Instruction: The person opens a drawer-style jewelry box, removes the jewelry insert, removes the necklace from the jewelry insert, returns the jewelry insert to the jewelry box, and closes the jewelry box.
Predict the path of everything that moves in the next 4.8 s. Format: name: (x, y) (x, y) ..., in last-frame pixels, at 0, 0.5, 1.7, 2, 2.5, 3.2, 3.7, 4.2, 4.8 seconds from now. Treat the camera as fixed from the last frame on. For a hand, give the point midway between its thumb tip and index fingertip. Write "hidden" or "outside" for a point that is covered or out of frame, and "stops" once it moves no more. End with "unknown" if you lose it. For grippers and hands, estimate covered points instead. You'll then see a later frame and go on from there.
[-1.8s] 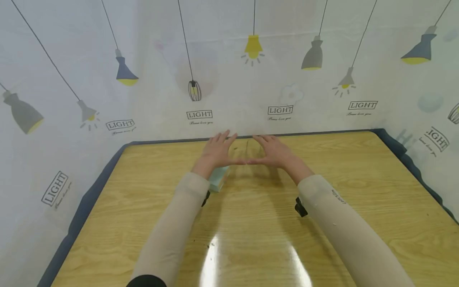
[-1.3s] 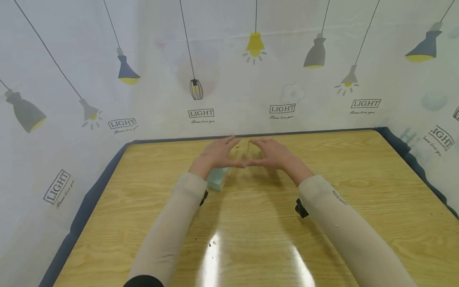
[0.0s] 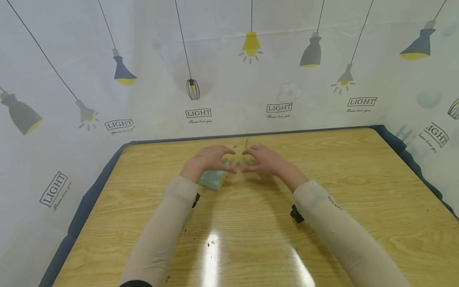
light blue jewelry box sleeve: (213, 178) (213, 178) (214, 174) (214, 174) (218, 171) (223, 168) stops
left hand: (236, 161) (232, 163) (222, 170) (223, 169) (227, 167) (232, 164) stops
right hand: (242, 161) (240, 164) (237, 167) stops

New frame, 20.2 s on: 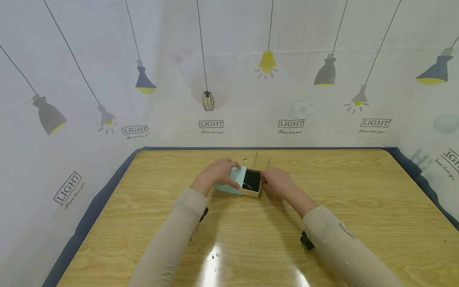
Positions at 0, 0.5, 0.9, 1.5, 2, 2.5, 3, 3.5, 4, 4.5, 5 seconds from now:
right hand: (263, 182) (263, 183) (264, 183) (266, 183) (270, 184) (272, 184) (273, 184) (271, 183) (272, 182) (272, 178) (268, 174)

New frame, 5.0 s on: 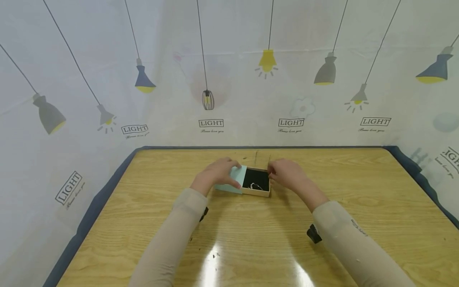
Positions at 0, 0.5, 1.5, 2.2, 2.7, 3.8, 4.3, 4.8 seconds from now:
right hand: (268, 174) (261, 174) (255, 176) stops

